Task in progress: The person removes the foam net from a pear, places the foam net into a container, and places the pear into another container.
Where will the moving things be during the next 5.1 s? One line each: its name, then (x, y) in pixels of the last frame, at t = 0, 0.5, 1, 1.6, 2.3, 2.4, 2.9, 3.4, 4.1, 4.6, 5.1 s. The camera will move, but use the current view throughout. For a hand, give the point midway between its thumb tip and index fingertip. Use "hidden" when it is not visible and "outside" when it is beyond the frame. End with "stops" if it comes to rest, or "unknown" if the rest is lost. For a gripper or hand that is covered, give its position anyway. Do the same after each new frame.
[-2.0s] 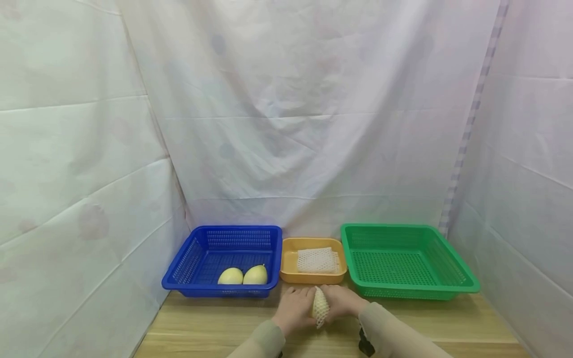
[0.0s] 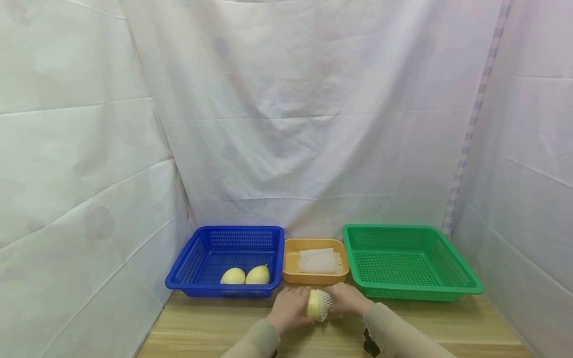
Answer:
right hand: (327, 309) (328, 309) (330, 306) (331, 306) (336, 309) (336, 308) (339, 308) stops

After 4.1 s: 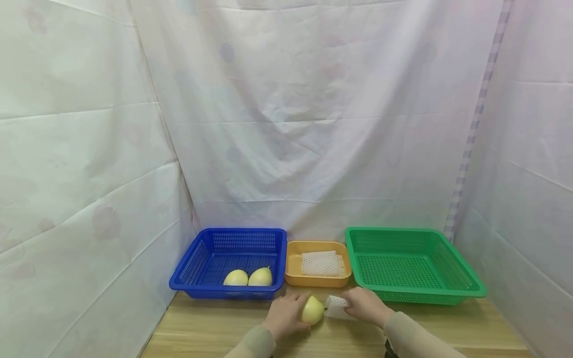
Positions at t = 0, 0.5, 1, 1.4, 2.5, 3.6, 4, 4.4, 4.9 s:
white foam net: (338, 308) (338, 307) (338, 306) (339, 306) (335, 288) (322, 253) (318, 247) (318, 248) (319, 253)
right hand: (346, 312) (347, 312) (346, 311) (349, 311) (343, 290) (328, 257) stops

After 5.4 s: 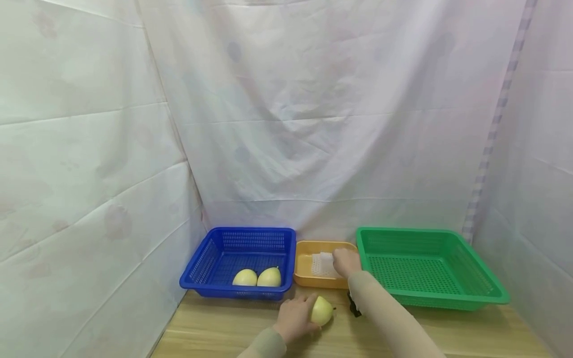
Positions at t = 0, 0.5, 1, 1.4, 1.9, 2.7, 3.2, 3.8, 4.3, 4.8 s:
right hand: (337, 263) (332, 274) (324, 273) (324, 279) (324, 271) (354, 258) (367, 281) (371, 291) stops

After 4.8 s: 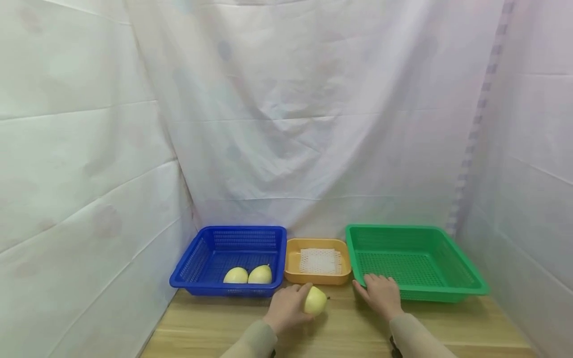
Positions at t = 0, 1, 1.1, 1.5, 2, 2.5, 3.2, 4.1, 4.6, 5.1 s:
yellow pear: (314, 301) (317, 290) (315, 289) (307, 279) (296, 269) (279, 253) (262, 241) (233, 236) (223, 243) (216, 254)
left hand: (313, 304) (315, 294) (313, 292) (306, 281) (295, 271) (278, 255) (262, 243) (233, 239) (220, 245) (212, 256)

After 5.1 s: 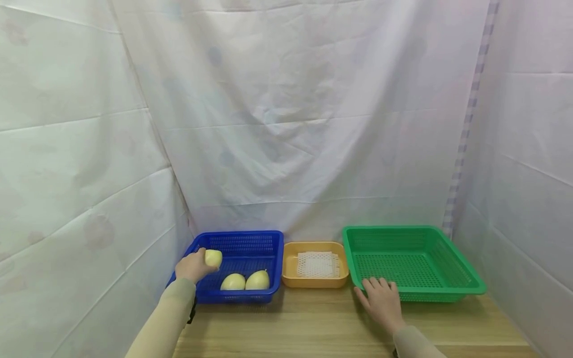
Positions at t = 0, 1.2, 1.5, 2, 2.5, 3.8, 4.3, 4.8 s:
yellow pear: (212, 260) (212, 277) (213, 278) (213, 281) (213, 281) (215, 282) (213, 281) (209, 281)
left hand: (208, 262) (209, 282) (210, 284) (211, 286) (212, 288) (209, 289) stops

